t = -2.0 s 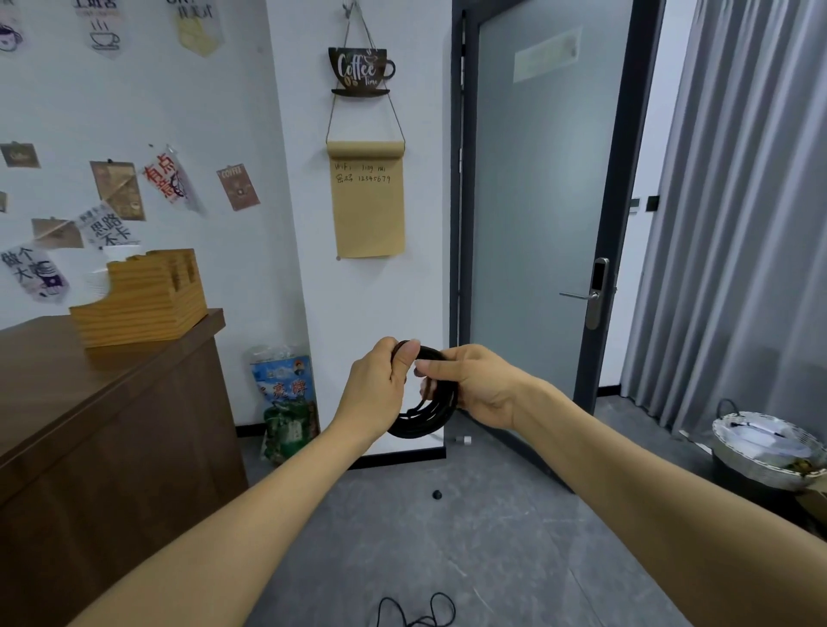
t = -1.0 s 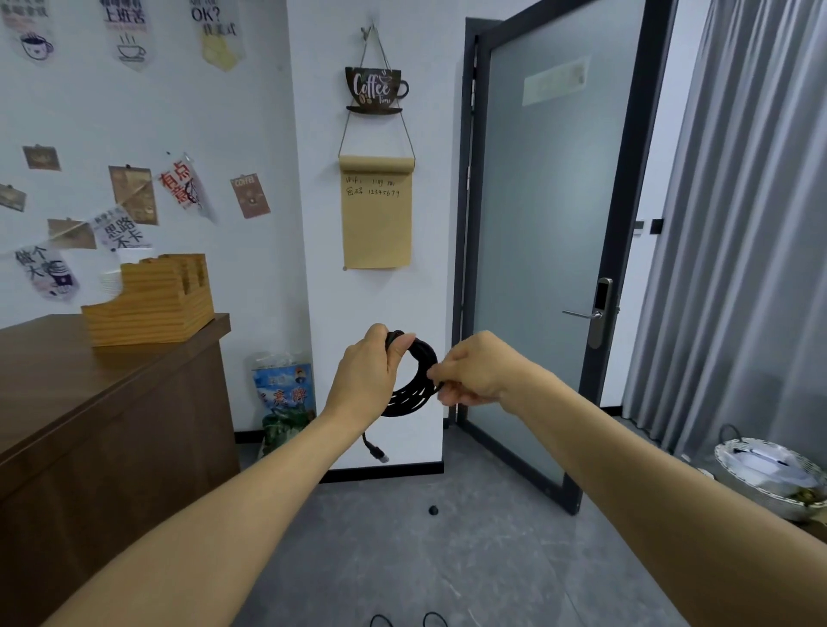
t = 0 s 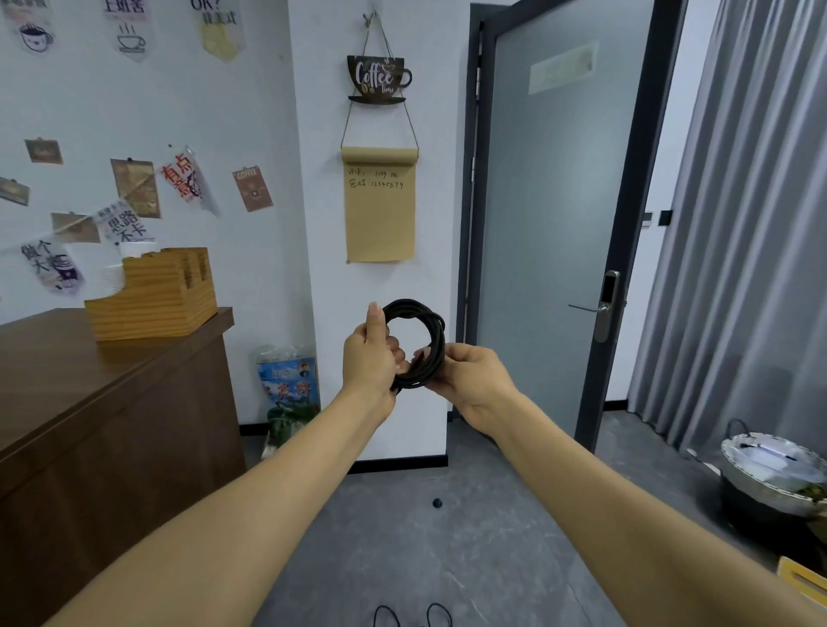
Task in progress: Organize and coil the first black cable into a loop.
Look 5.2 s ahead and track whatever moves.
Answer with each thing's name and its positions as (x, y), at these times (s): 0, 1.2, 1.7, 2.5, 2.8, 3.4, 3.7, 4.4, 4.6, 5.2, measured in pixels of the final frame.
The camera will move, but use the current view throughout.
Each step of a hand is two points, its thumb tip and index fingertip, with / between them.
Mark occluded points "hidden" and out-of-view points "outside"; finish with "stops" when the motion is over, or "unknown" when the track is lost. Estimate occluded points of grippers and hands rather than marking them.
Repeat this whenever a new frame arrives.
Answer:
coiled black cable: (411, 344) (429, 342) (442, 351) (424, 353) (413, 355) (404, 356) (404, 347) (442, 354) (446, 361) (456, 367)
left hand: (376, 303)/(388, 336) (405, 293)/(411, 317) (437, 312)/(422, 331) (416, 317)/(404, 334) (404, 317)/(392, 336) (363, 332)/(387, 353) (362, 330)/(391, 342) (422, 351)/(426, 369) (434, 369)/(432, 374) (435, 360)/(436, 370)
right hand: (426, 358)/(416, 359) (431, 357)/(433, 352) (458, 379)/(462, 390) (437, 367)/(440, 376) (435, 381)/(440, 374) (449, 365)/(441, 380) (444, 361)/(427, 367) (466, 356)/(460, 357) (473, 357)/(464, 358) (460, 374)/(455, 364)

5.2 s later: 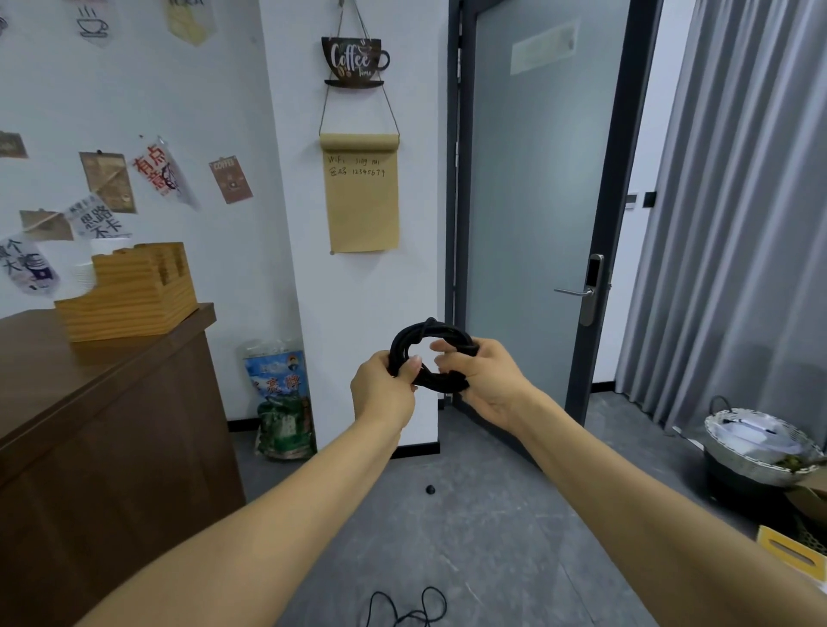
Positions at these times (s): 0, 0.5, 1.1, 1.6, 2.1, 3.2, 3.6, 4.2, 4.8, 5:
coiled black cable: (432, 357) (435, 358) (428, 353) (445, 343) (454, 333) (454, 334) (466, 337) (452, 365) (426, 458) (386, 521)
left hand: (410, 350)/(411, 361) (407, 344)/(404, 356) (406, 351)/(406, 365) (428, 354)/(432, 369) (448, 350)/(450, 363) (425, 328)/(427, 331) (434, 330)/(454, 338) (436, 352)/(437, 359) (413, 456)/(408, 450) (364, 516)/(358, 517)
right hand: (436, 364)/(429, 354) (447, 379)/(458, 382) (464, 373)/(460, 370) (472, 364)/(475, 370) (463, 346)/(477, 361) (460, 347)/(457, 349) (473, 349)/(472, 348) (470, 364)/(466, 372) (443, 463)/(442, 465) (405, 523)/(405, 525)

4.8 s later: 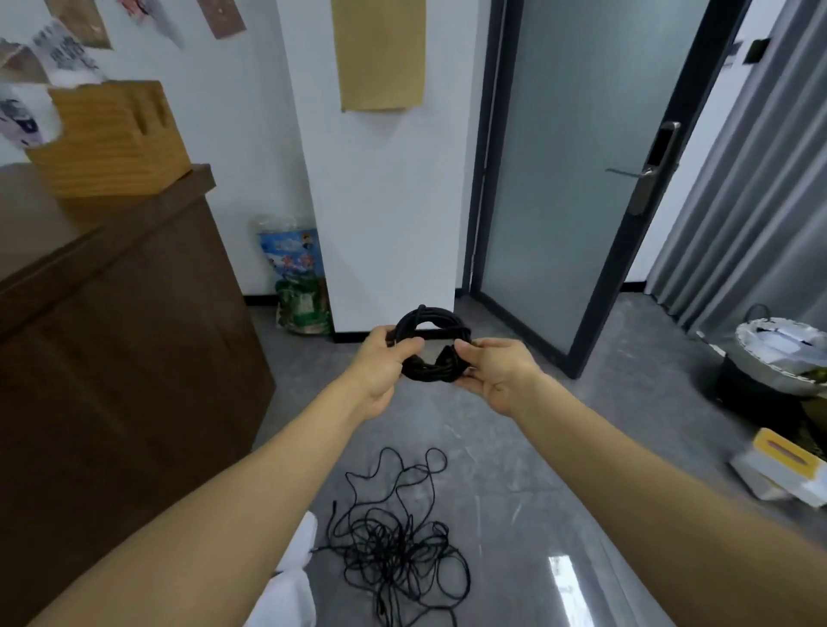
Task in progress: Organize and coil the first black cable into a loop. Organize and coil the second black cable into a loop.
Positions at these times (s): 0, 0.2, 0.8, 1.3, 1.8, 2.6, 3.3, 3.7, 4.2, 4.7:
coiled black cable: (432, 344) (387, 402) (265, 595) outside outside outside outside outside hidden hidden
long loose black cable: (394, 543) (394, 543) (394, 543) (394, 543) (394, 543) (386, 574) (394, 570) (399, 575) stops
left hand: (418, 341)/(414, 334) (365, 396)/(359, 395) (245, 610)/(248, 599) outside outside (367, 585)/(365, 575) (381, 598)/(377, 584) (386, 598)/(385, 586) (369, 562)/(371, 567) (355, 558)/(350, 553)
right hand: (452, 350)/(451, 352) (408, 406)/(408, 407) (289, 587)/(289, 588) outside outside (389, 574)/(391, 575) (414, 585)/(413, 571) (440, 587)/(433, 579) (425, 547)/(422, 542) (385, 560)/(385, 544)

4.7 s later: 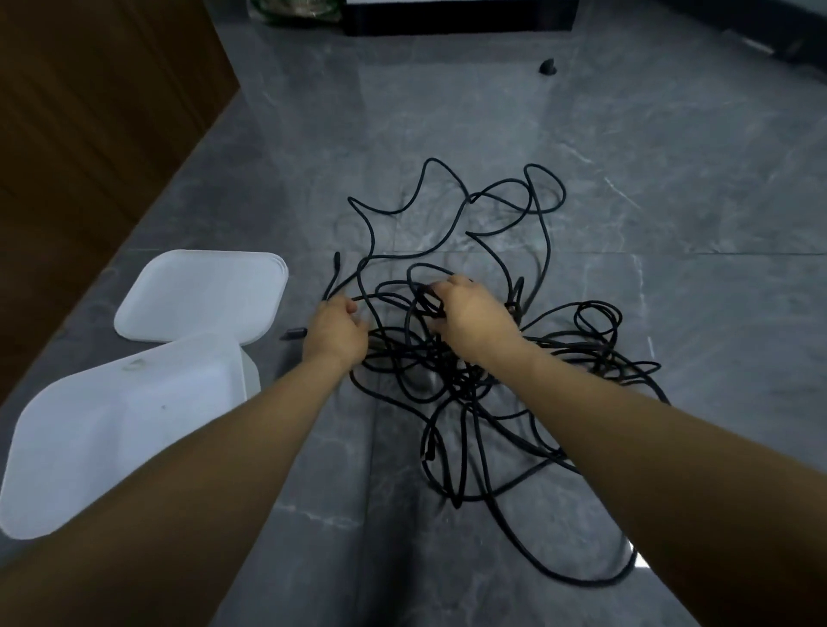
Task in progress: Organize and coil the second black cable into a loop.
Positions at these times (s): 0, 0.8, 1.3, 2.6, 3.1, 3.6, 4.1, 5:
long loose black cable: (468, 362) (477, 367) (484, 358) (469, 356) (505, 355) (510, 351) (502, 354) (502, 345)
left hand: (359, 314)/(351, 307) (357, 323)/(349, 323) (381, 273)/(379, 283) (346, 214)/(341, 261) (371, 274)/(329, 304) (389, 281)/(388, 288) (460, 279)/(418, 269) (463, 203)/(437, 201)
right hand: (433, 319)/(434, 289) (472, 336)/(471, 332) (452, 314)/(429, 285) (468, 337)/(478, 283) (568, 273)/(563, 283) (585, 266)/(570, 277) (555, 279)/(543, 288) (645, 272)/(631, 281)

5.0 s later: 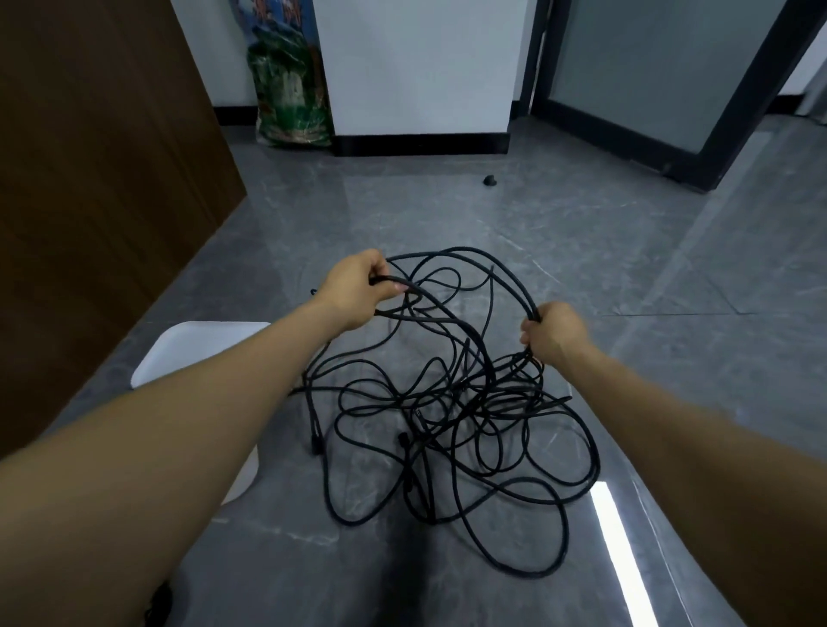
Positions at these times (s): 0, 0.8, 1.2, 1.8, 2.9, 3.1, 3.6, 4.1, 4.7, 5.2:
long loose black cable: (459, 394) (462, 336) (478, 321) (488, 317) (478, 349) (480, 339) (493, 345) (468, 356) (461, 341) (467, 345)
left hand: (402, 283)/(386, 281) (451, 139)/(437, 133) (425, 163)/(415, 118) (461, 148)/(477, 131) (367, 212)/(379, 210) (393, 179)/(404, 170) (474, 200)/(512, 179) (340, 99)/(343, 140) (455, 143)/(462, 176) (451, 188)/(461, 186)
right hand: (530, 324)/(524, 331) (443, 189)/(444, 130) (530, 130)/(538, 151) (484, 154)/(500, 172) (636, 173)/(623, 161) (532, 138)/(513, 149) (488, 159)/(497, 184) (592, 202)/(580, 206) (514, 177)/(501, 194) (450, 164)/(440, 172)

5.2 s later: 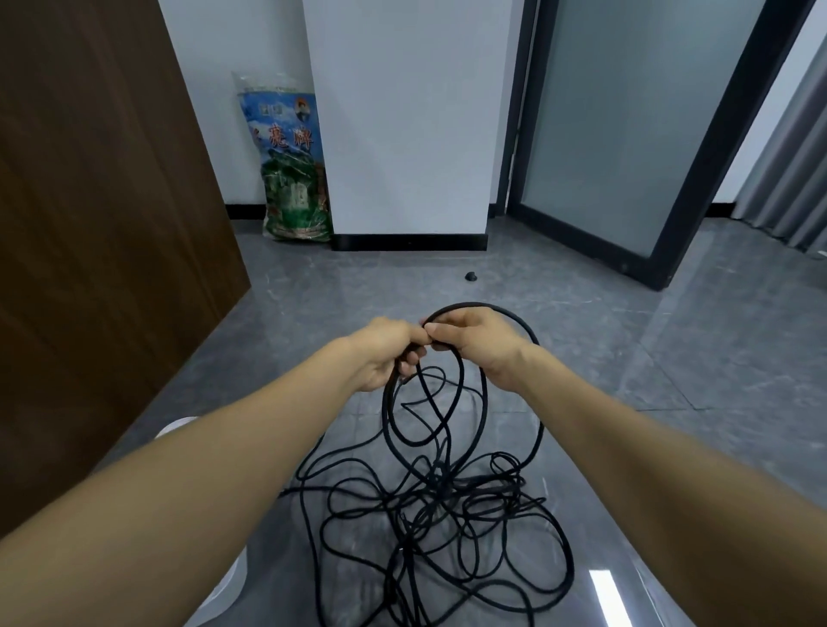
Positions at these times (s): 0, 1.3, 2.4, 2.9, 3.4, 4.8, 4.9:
long loose black cable: (439, 476) (431, 467) (404, 80) hidden hidden hidden hidden
left hand: (426, 343)/(434, 342) (351, 279)/(353, 294) outside unknown
right hand: (425, 328)/(418, 330) (513, 352)/(504, 354) outside unknown

